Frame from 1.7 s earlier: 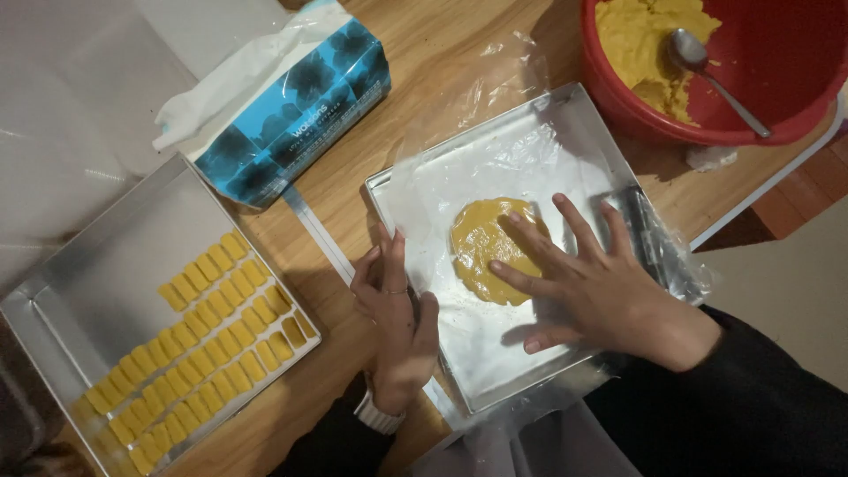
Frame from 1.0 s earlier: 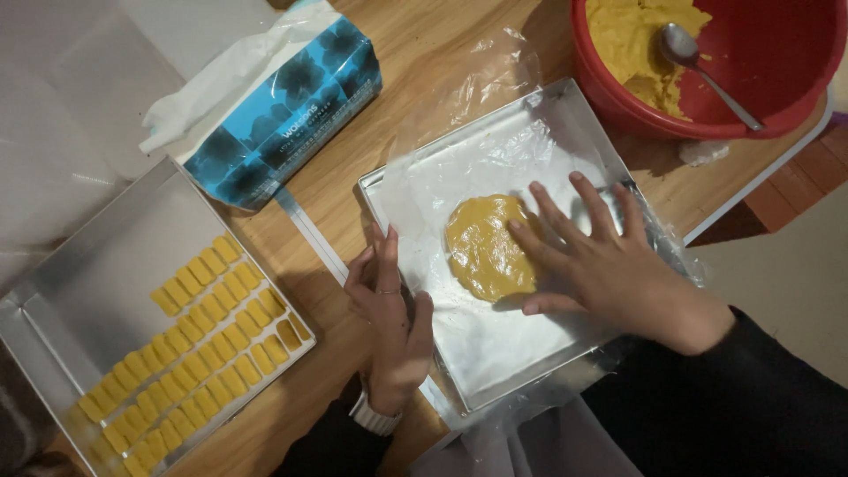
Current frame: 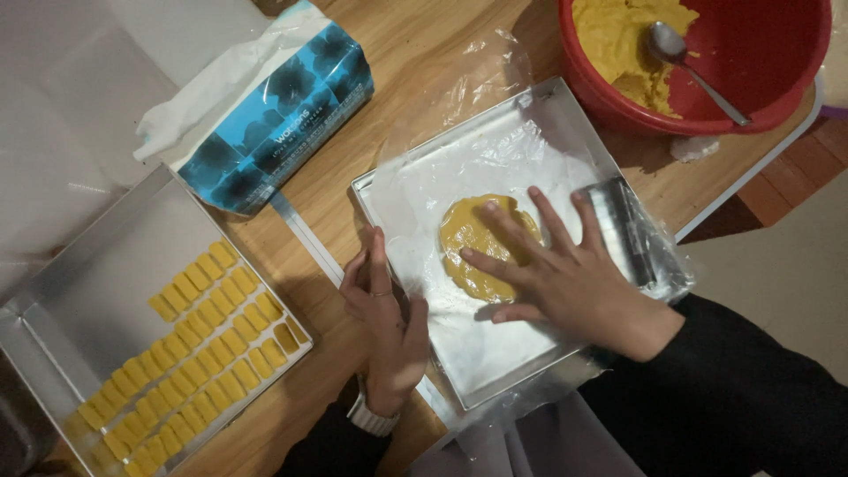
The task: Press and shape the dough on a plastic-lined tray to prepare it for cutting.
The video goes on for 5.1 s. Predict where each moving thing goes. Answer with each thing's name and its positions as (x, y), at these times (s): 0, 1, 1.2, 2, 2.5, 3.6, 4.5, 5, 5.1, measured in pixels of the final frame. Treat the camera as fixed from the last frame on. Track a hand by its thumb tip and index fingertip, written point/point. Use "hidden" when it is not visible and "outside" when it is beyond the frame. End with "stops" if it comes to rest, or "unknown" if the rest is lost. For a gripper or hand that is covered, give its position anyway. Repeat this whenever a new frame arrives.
right hand: (493, 326)/(464, 251) (502, 262)/(494, 191) (502, 267)/(502, 186) (480, 270)/(480, 185) (482, 276)/(500, 180) (485, 284)/(466, 217) (503, 292)/(461, 236) (499, 252)/(472, 192) (499, 249)/(471, 188)

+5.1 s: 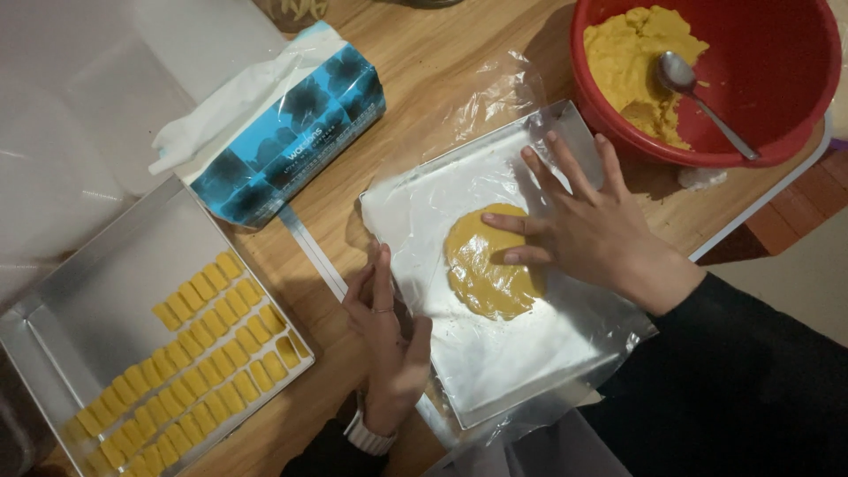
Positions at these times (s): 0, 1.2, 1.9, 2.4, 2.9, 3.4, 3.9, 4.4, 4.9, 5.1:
left hand: (420, 318)/(381, 253) (421, 320)/(383, 255) (421, 320)/(384, 256) (421, 322)/(385, 254) (430, 314)/(384, 259) (441, 315)/(388, 258) (437, 316)/(391, 255) (429, 320)/(391, 254) (429, 321)/(387, 254) (425, 314)/(385, 254)
right hand: (505, 264)/(480, 203) (507, 300)/(461, 250) (505, 269)/(469, 215) (498, 259)/(476, 193) (477, 307)/(507, 214) (478, 323)/(477, 215) (475, 333)/(457, 233) (471, 342)/(448, 245) (466, 347)/(437, 256) (465, 302)/(446, 244)

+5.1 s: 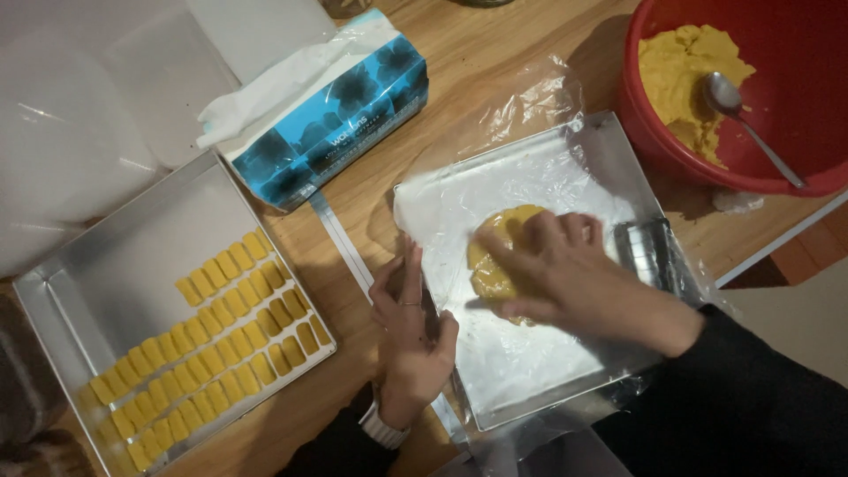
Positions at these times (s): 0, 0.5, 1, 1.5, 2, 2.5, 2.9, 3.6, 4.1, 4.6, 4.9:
right hand: (487, 305)/(468, 244) (497, 318)/(495, 226) (486, 330)/(479, 234) (485, 321)/(478, 242) (479, 307)/(497, 212) (480, 324)/(469, 228) (494, 335)/(478, 253) (507, 351)/(506, 238) (499, 359)/(487, 252) (493, 372)/(473, 264) (491, 380)/(468, 272)

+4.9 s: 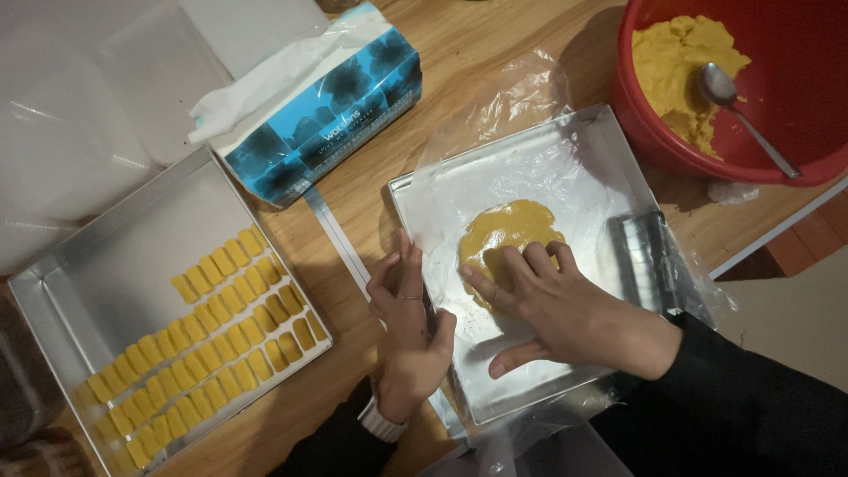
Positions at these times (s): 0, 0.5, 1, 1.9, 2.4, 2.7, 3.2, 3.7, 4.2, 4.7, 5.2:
right hand: (490, 377)/(465, 269) (490, 380)/(458, 288) (473, 320)/(486, 248) (485, 332)/(463, 281) (464, 319)/(472, 237) (462, 326)/(457, 244) (502, 341)/(478, 288) (491, 343)/(495, 246) (475, 367)/(465, 264) (482, 384)/(466, 294) (521, 322)/(513, 231)

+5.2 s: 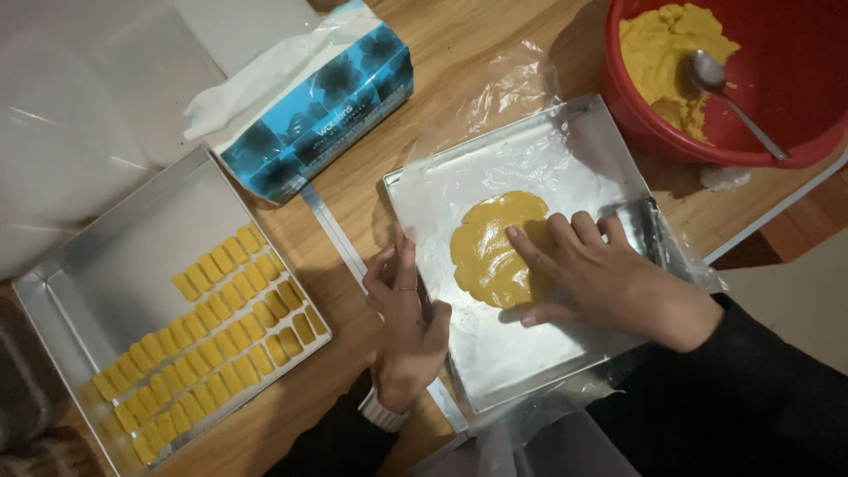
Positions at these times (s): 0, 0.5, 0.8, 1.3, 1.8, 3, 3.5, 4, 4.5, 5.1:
right hand: (518, 318)/(509, 227) (518, 360)/(491, 256) (519, 376)/(483, 278) (541, 317)/(497, 266) (508, 245)/(514, 161) (510, 215)/(511, 152) (498, 284)/(488, 172) (509, 319)/(477, 195) (525, 250)/(518, 133) (543, 287)/(510, 167)

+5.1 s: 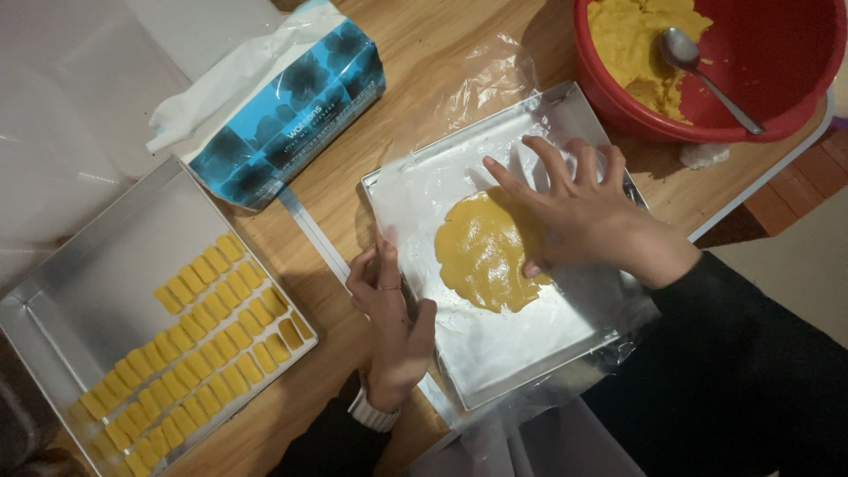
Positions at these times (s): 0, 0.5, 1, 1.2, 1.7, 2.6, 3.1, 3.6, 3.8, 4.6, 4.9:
right hand: (526, 280)/(485, 161) (531, 297)/(483, 170) (498, 265)/(476, 155) (506, 288)/(469, 166) (511, 271)/(504, 139) (547, 230)/(539, 108) (503, 298)/(483, 226) (504, 281)/(497, 204) (511, 276)/(504, 199) (505, 283)/(471, 228) (508, 254)/(480, 199)

